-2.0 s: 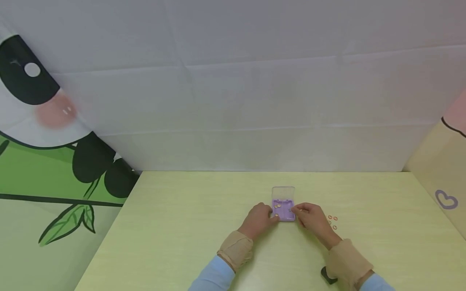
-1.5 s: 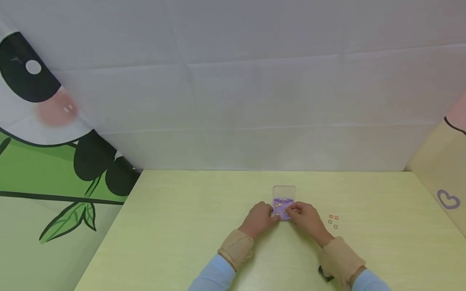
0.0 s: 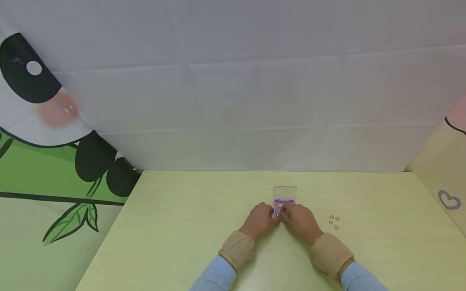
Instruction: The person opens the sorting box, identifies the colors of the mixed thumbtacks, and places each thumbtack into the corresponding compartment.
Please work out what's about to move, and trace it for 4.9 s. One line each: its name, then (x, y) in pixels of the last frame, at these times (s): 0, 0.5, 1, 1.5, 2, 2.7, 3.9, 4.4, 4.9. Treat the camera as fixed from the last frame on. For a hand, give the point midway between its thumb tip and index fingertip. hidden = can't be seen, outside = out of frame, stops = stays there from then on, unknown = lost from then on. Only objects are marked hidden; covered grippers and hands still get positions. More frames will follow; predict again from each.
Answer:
purple thumbtack: (336, 227) (336, 227) (336, 227) (336, 227) (336, 227) (336, 232) (336, 221) (340, 211) (335, 209)
right hand: (276, 212) (281, 211) (299, 213) (317, 214) (329, 222) (329, 230) (329, 217) (334, 212) (330, 209)

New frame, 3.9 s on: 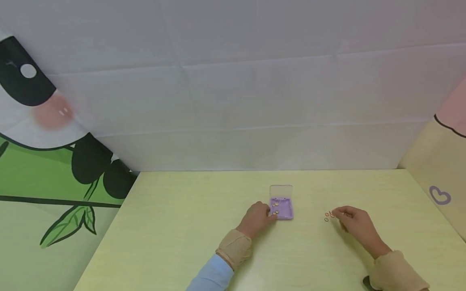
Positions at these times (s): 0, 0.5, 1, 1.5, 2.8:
purple thumbtack: (331, 213) (334, 202) (329, 201) (317, 200) (291, 207)
right hand: (324, 210) (328, 205) (325, 202) (312, 201) (286, 206)

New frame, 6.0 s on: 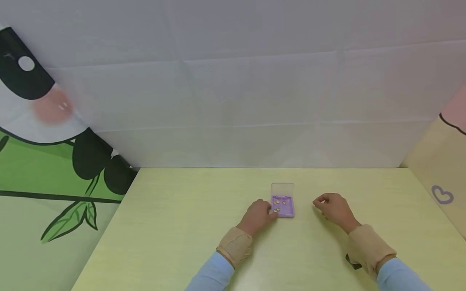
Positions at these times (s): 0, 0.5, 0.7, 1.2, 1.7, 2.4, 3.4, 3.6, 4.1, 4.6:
purple thumbtack: hidden (327, 218) (327, 218) (327, 218) (326, 204) (326, 196) (333, 196) (333, 195) (316, 196) (309, 192)
left hand: (266, 215) (266, 215) (265, 215) (266, 215) (268, 205) (269, 201) (266, 213) (266, 213) (266, 213) (267, 209)
right hand: (307, 203) (319, 210) (320, 213) (321, 216) (319, 204) (320, 195) (329, 198) (328, 197) (313, 197) (304, 192)

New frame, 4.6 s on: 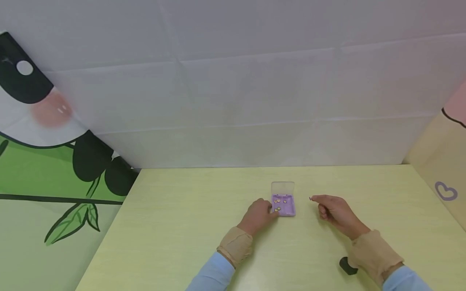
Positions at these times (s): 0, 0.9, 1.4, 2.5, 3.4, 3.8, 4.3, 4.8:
purple thumbtack: (310, 198) (298, 189) (293, 189) (289, 197) stops
left hand: (267, 214) (269, 204) (269, 204) (267, 211) (268, 210) stops
right hand: (305, 198) (293, 189) (289, 190) (284, 197) (283, 197) (283, 194) (294, 191) (305, 191)

